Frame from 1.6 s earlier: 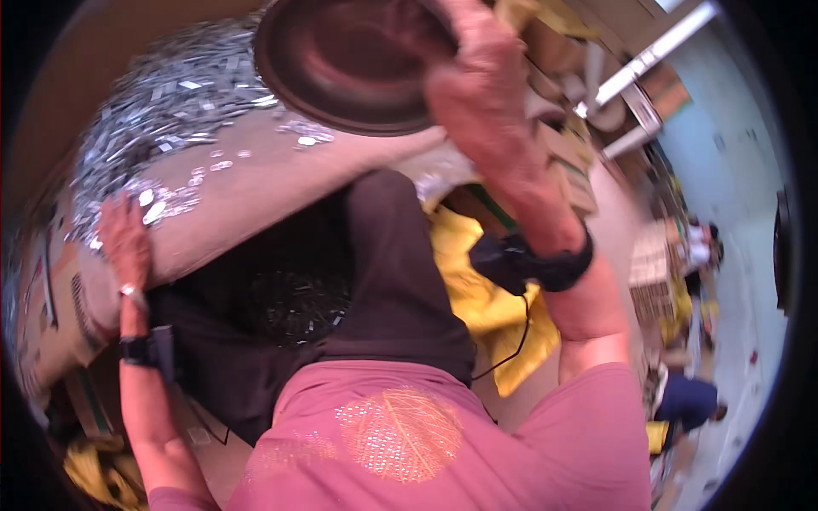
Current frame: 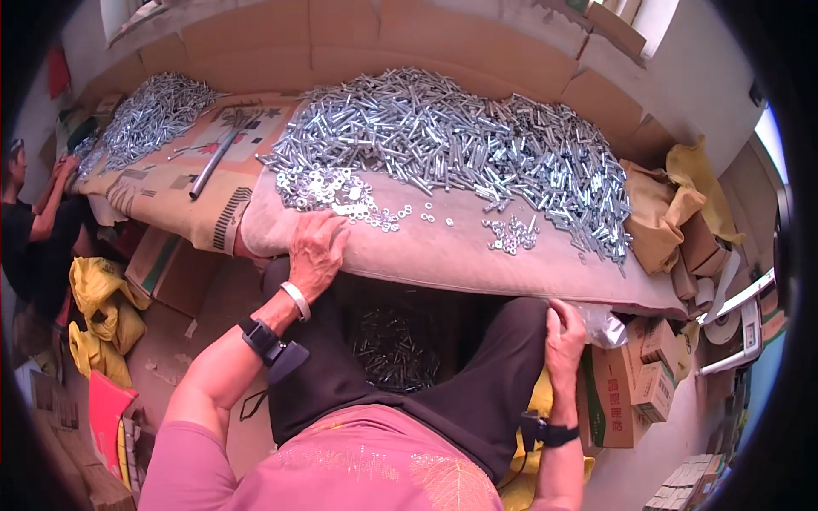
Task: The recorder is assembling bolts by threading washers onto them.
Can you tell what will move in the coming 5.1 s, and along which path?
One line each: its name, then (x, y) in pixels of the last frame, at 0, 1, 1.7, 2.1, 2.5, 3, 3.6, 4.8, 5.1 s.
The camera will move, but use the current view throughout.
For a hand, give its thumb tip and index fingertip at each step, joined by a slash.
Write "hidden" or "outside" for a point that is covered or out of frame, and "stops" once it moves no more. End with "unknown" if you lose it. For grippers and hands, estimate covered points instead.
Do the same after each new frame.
bunch of flat silver washers: (351, 202) (422, 217) (412, 214) (414, 216) (425, 219) (416, 219) (420, 218) (419, 216) (434, 220)
left hand: (346, 236)/(340, 219) (452, 273)/(453, 241) (396, 212)/(384, 185) (476, 266)/(474, 237) (410, 265)/(408, 239) (442, 260)/(440, 241) (403, 241)/(395, 218) (387, 208)/(377, 191) (414, 200)/(406, 194)
right hand: (552, 313)/(554, 301) (549, 308)/(547, 301) (539, 303)/(539, 295) (543, 306)/(542, 299) (550, 310)/(549, 303) (545, 309)/(544, 301) (544, 304)/(544, 297) (549, 309)/(547, 302) (549, 310)/(547, 302)

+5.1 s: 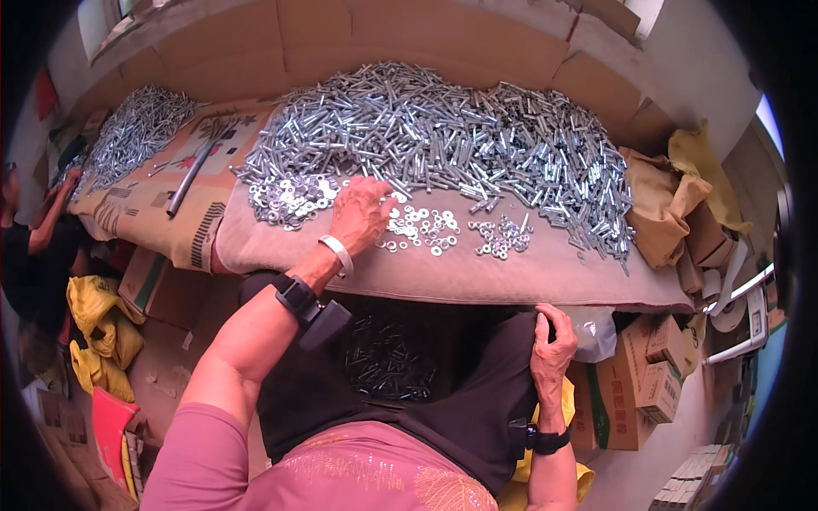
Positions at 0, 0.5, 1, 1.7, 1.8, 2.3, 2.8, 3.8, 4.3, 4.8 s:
bunch of flat silver washers: (412, 226) (395, 224) (424, 228) stops
silver bolt: hidden hidden hidden hidden hidden hidden hidden hidden (462, 275) (439, 250)
left hand: (394, 204)/(385, 198) (439, 240)/(433, 219) (342, 218)/(343, 200) (399, 194)/(407, 190) (399, 194)/(408, 190) (398, 201)/(404, 197) (413, 199)/(418, 196) (427, 185)/(435, 179) (446, 292)/(462, 279) (424, 266)/(437, 246)

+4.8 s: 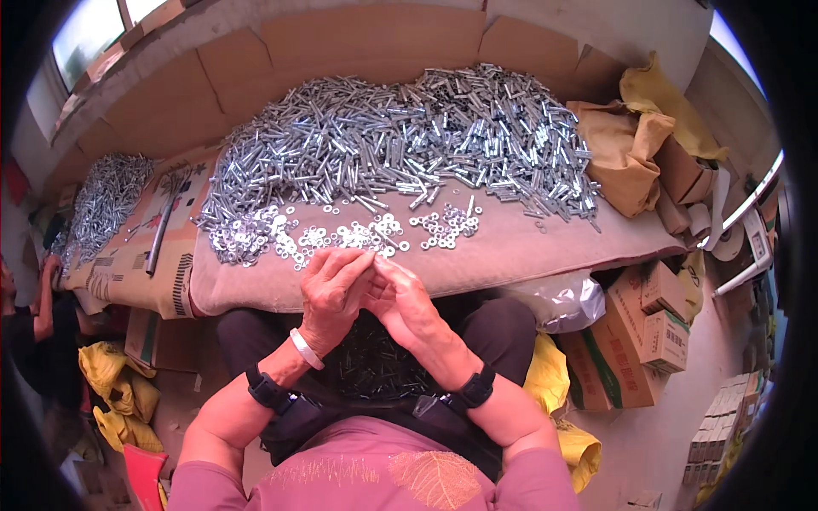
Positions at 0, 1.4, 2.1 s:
silver bolt: (377, 257) (418, 250) (401, 268)
silver bolt sleeve: hidden (367, 189) (388, 270)
left hand: (365, 275)/(371, 254) (365, 188)/(371, 176) (383, 265)/(385, 256)
right hand: (381, 260)/(363, 261) (417, 257)/(404, 243) (399, 274)/(389, 257)

